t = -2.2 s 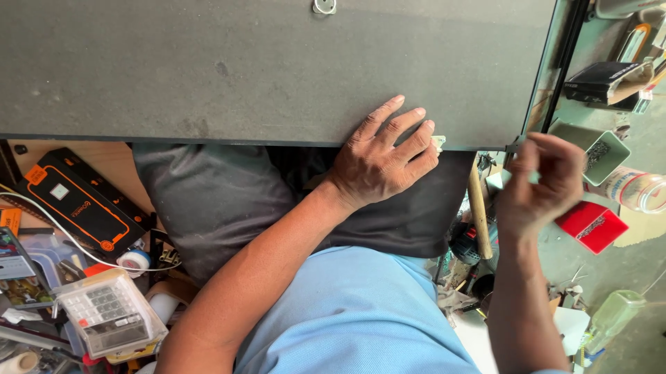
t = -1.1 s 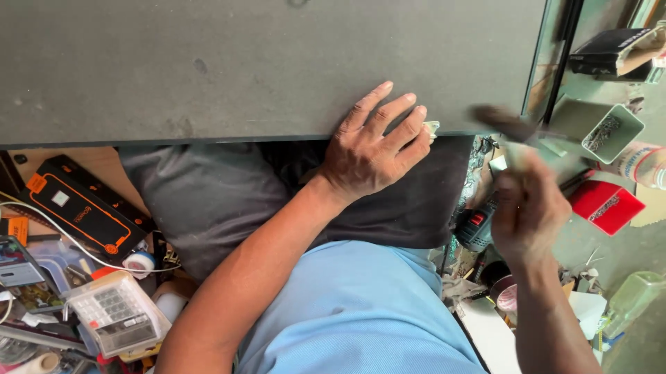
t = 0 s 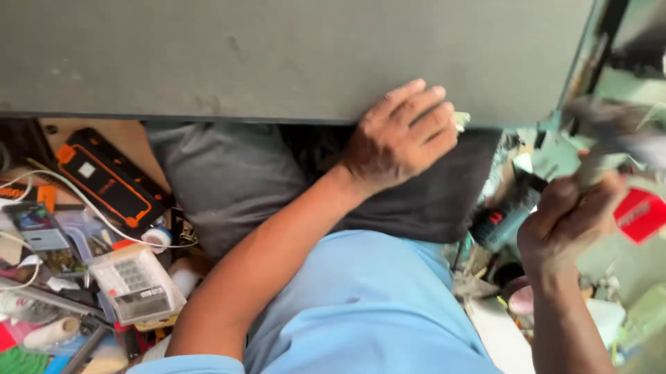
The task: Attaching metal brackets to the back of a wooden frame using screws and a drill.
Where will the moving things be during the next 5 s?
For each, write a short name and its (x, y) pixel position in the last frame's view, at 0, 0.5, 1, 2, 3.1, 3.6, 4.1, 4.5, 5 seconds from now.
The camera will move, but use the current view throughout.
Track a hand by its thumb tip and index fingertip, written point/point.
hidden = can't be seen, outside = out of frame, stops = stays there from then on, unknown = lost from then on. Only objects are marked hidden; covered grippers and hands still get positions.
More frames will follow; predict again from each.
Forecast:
blue cordless drill: (497, 221) (497, 221) (509, 210) (598, 232) (562, 218) (598, 213) (489, 210) (492, 228) (492, 228)
triangular metal bracket with ring: (460, 121) (459, 126) (455, 124) (456, 125) (456, 135) (455, 132) (457, 130) (461, 121) (458, 120)
left hand: (442, 137)/(443, 133) (466, 113)/(453, 112) (458, 144)/(461, 120) (458, 125)/(453, 116) (453, 112)/(457, 127) (452, 109)/(451, 119) (451, 112)/(444, 124) (455, 128)/(450, 120) (456, 133)/(451, 121)
right hand: (545, 179)/(557, 164) (486, 208)/(503, 186) (502, 249)/(538, 209) (581, 256)/(587, 233) (545, 249)/(560, 227) (547, 240)/(559, 221) (491, 239)/(518, 215) (467, 158)/(481, 146) (461, 148)/(477, 143)

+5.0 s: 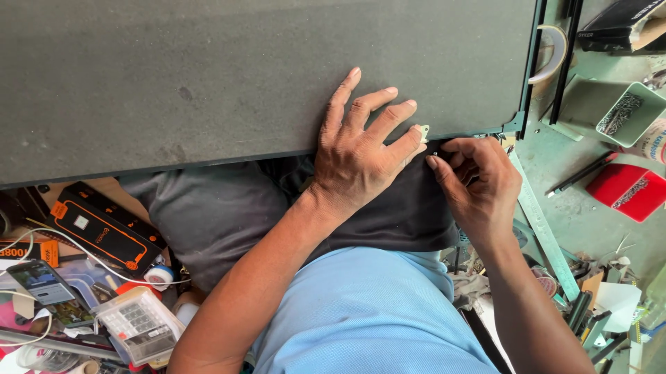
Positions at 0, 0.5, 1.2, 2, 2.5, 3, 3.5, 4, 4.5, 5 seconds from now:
triangular metal bracket with ring: (423, 133) (422, 132) (419, 128) (419, 141) (418, 150) (420, 153) (419, 142) (419, 131) stops
small metal screw: (435, 154) (434, 146) (433, 135) (427, 142) (424, 147) (422, 148) (431, 137) (440, 125) (427, 126) (423, 123)
left hand: (423, 146)/(415, 135) (417, 138)/(415, 134) (412, 136)/(415, 137) (409, 149)/(415, 142) (413, 159)/(416, 156) (412, 158)/(413, 158) (409, 156)/(412, 151) (410, 140)/(411, 138) stops
right hand: (432, 158)/(447, 152) (445, 159)/(451, 157) (456, 130)/(461, 129) (435, 147)/(435, 135) (430, 162)/(435, 146) (428, 160)/(434, 147) (432, 159)/(434, 146) (446, 127)/(450, 125) (432, 129)/(435, 121) (428, 134)/(431, 123)

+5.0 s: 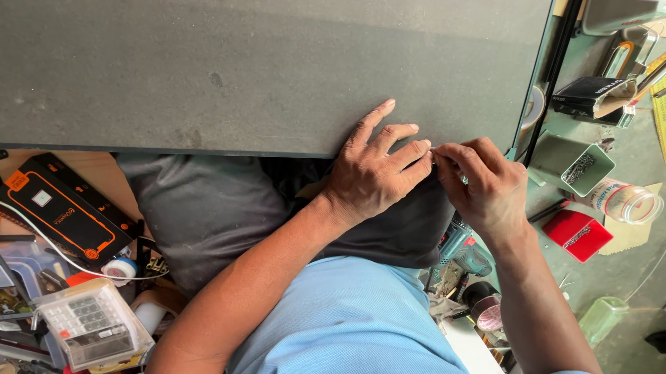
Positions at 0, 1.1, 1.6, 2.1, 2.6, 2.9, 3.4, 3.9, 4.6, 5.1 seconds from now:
wooden-handled hammer: hidden hidden hidden (600, 195) (487, 182) (502, 194) (469, 176) (471, 212) hidden hidden
blue cordless drill: (455, 241) (455, 241) (455, 241) (455, 241) (455, 241) (455, 241) (455, 241) (455, 241) (462, 234) (535, 239)
left hand: (424, 161)/(422, 160) (422, 161)/(423, 161) (426, 162)/(425, 161) (424, 161)/(423, 161) (422, 164)/(419, 166) (422, 164)/(420, 166) (422, 165)/(425, 160) (439, 163)/(427, 156) (436, 156)/(436, 150) (430, 154)/(431, 161)
right hand: (437, 159)/(442, 149) (508, 152)/(505, 149) (439, 198)/(461, 169) (572, 208)/(610, 187) (505, 215)/(503, 200) (496, 213)/(505, 189) (501, 222)/(500, 203) (467, 231)/(480, 220) (451, 267)/(480, 230) (496, 253)/(516, 236)

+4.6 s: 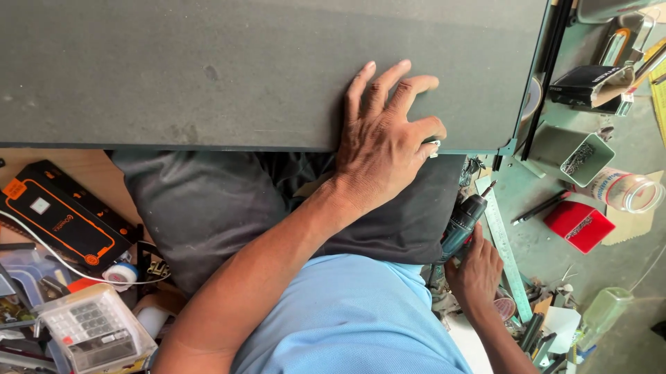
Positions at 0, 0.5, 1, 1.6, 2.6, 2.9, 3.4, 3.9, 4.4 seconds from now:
blue cordless drill: (463, 225) (537, 227) (567, 236) (547, 213) (533, 215) (527, 221) (492, 261) (455, 244) (453, 251)
left hand: (435, 148)/(435, 142) (430, 146)/(430, 153) (433, 152)/(433, 151) (426, 145)/(429, 153) (425, 134)/(423, 144) (422, 137)/(421, 145) (430, 158)/(428, 149) (436, 150)/(430, 154) (429, 139)/(425, 143)
right hand: (453, 262)/(481, 223) (498, 245)/(517, 228) (549, 252)/(556, 227) (533, 238)/(532, 216) (537, 252)/(535, 208) (540, 253)/(534, 217) (490, 250)/(499, 235) (479, 246)/(478, 226) (433, 194)/(442, 178)

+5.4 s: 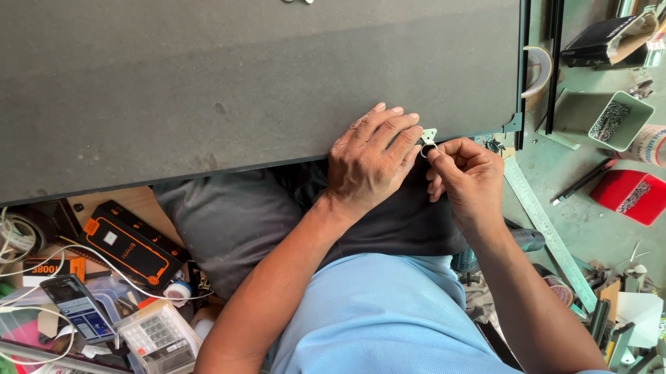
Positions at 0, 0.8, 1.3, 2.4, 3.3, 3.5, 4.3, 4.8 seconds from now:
small metal screw: hidden hidden hidden (454, 124) (438, 137) (435, 138) hidden hidden
left hand: (417, 147)/(419, 130) (420, 147)/(421, 132) (418, 143)/(420, 131) (428, 162)/(427, 144) (427, 157)/(425, 123) (428, 155)/(426, 126) (425, 139)/(427, 138) (425, 137)/(430, 140)
right hand: (433, 151)/(430, 157) (512, 130)/(517, 118) (523, 129)/(527, 125) (466, 121)/(468, 123) (443, 131)/(451, 135) (441, 133)/(449, 137) (501, 144)/(513, 135) (462, 195)/(469, 180)

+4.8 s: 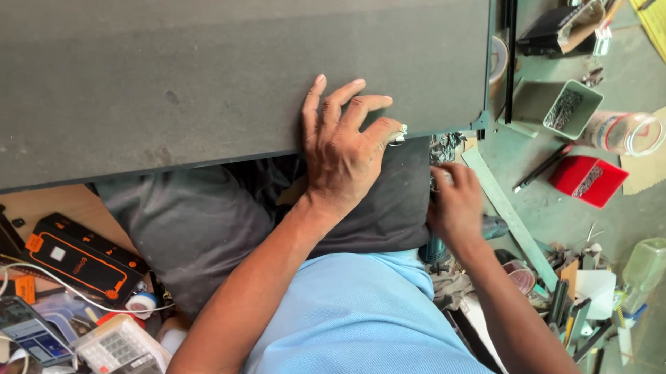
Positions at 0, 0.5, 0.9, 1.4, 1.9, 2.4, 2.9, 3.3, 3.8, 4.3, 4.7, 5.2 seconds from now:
wooden-handled hammer: hidden hidden hidden hidden (448, 185) (476, 188) (536, 148) (583, 220) (520, 166) (554, 156) (444, 186) hidden
triangular metal bracket with ring: (400, 133) (400, 133) (398, 133) (399, 135) (399, 137) (395, 137) (395, 137) (392, 139) (392, 137) (386, 143) (397, 136) (389, 143)
left hand: (391, 130)/(396, 133) (388, 127)/(392, 131) (385, 125)/(390, 131) (390, 126)/(390, 135) (389, 129)/(390, 133) (389, 129)/(389, 134) (382, 132)/(384, 137) (382, 126)/(384, 135) (376, 121)/(377, 129) (382, 128)/(380, 132) (379, 151)/(378, 114) (382, 153)/(384, 100)
right hand: (432, 187)/(438, 173) (426, 192)/(423, 172) (433, 194)/(443, 181) (420, 223)/(423, 215) (430, 192)/(448, 176) (500, 208)/(495, 179) (481, 188)/(475, 166) (519, 210)/(512, 195) (489, 196)/(486, 180) (507, 186)/(519, 179) (443, 199)/(454, 189) (393, 131)/(399, 128)

